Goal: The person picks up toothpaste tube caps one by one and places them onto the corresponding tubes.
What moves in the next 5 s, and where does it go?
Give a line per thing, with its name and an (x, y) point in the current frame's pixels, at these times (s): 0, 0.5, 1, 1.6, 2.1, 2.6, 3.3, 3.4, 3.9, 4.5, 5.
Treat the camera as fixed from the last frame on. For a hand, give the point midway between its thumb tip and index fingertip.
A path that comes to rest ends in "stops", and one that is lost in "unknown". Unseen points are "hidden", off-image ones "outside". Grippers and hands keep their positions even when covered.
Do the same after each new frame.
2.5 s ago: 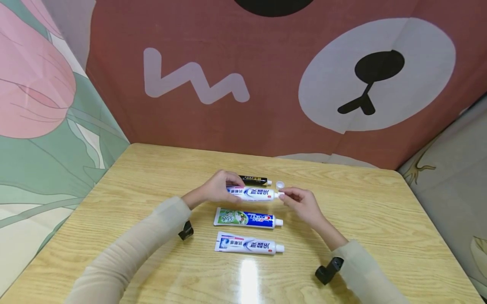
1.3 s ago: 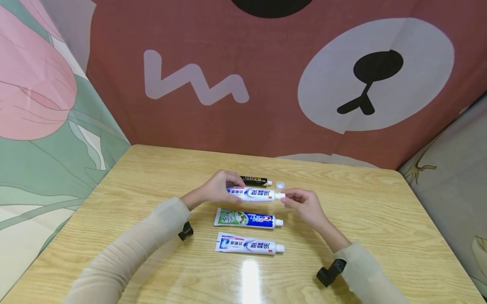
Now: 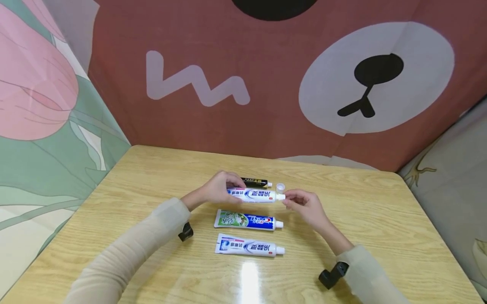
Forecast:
left hand: (246, 197) (248, 198) (247, 198) (247, 198) (248, 197) (248, 199) (239, 194) (237, 192) (232, 192) (233, 192) (235, 187)
right hand: (286, 198) (287, 200) (286, 197) (285, 197) (285, 199) (281, 201) (282, 202) (282, 202) (279, 206) (279, 207) (288, 199)

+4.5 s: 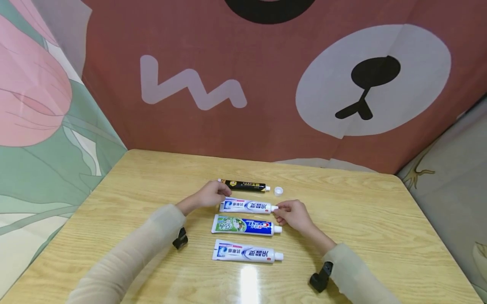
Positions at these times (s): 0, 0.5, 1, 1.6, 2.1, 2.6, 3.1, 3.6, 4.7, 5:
wide white toothpaste cap: (279, 191) (279, 191) (279, 191) (279, 191) (279, 190) (281, 188) (280, 187) (276, 183) stops
left hand: (230, 196) (232, 191) (237, 183) (244, 184) stops
right hand: (276, 210) (286, 203) (286, 193) (281, 192) (279, 192) (282, 191) (280, 188) (275, 184) (273, 184) (277, 183)

